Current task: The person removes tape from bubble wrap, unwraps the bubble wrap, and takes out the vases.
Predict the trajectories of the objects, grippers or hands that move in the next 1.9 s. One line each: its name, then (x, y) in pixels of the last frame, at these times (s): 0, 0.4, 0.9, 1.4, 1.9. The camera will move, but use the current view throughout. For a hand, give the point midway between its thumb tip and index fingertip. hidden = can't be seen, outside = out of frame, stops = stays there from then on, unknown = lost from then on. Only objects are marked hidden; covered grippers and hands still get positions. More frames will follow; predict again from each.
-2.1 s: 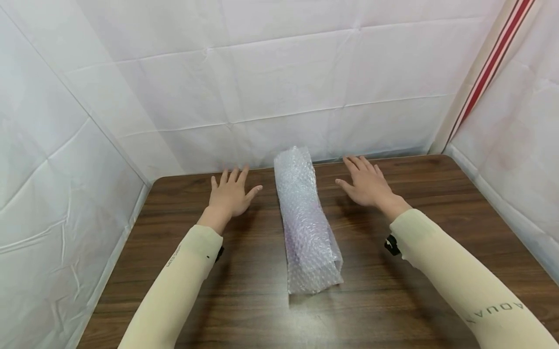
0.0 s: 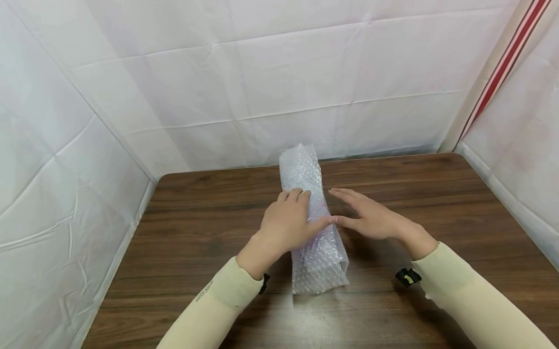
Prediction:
right hand: (332, 202) (328, 206) (325, 207) (320, 206) (317, 206)

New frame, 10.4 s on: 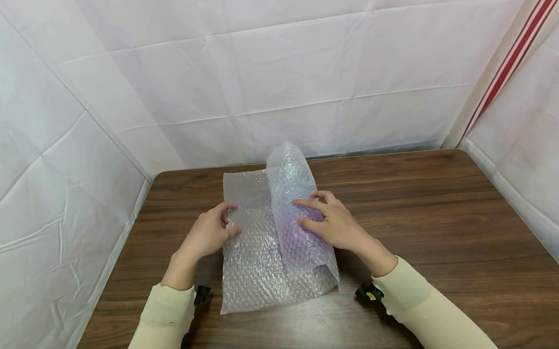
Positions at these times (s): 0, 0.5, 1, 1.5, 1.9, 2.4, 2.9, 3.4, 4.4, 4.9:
left hand: (243, 217) (244, 223) (244, 228) stops

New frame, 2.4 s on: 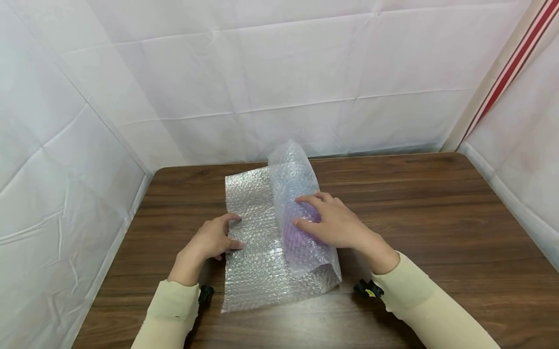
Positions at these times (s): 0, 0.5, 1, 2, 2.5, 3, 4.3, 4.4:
right hand: (296, 209) (292, 213) (293, 213) (300, 206) (302, 205) (308, 203) (323, 196) (323, 196)

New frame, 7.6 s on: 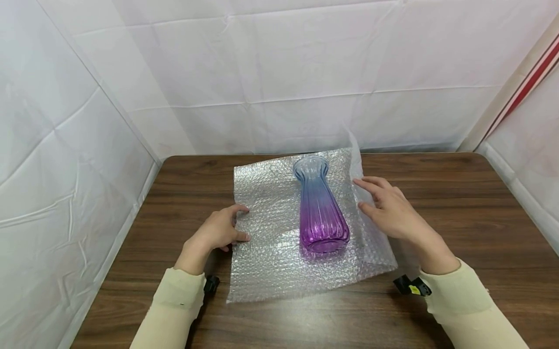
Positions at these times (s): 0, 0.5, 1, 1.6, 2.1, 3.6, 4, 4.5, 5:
clear bubble wrap sheet: (305, 222) (305, 222) (307, 221) (309, 221) (310, 221) (313, 221) stops
right hand: (356, 190) (357, 193) (359, 197) (360, 198) (364, 199) (377, 203) (380, 204) (386, 206) (393, 207)

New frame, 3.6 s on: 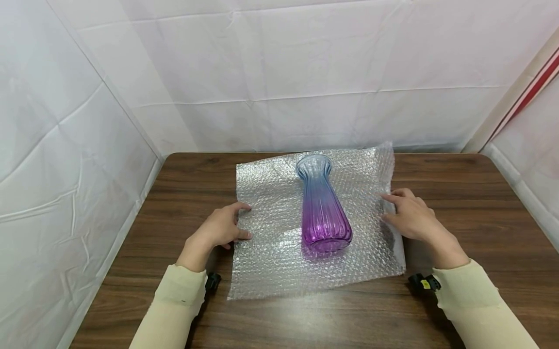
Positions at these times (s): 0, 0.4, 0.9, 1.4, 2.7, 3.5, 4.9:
right hand: (380, 203) (383, 204) (389, 206) (396, 207) (400, 210) stops

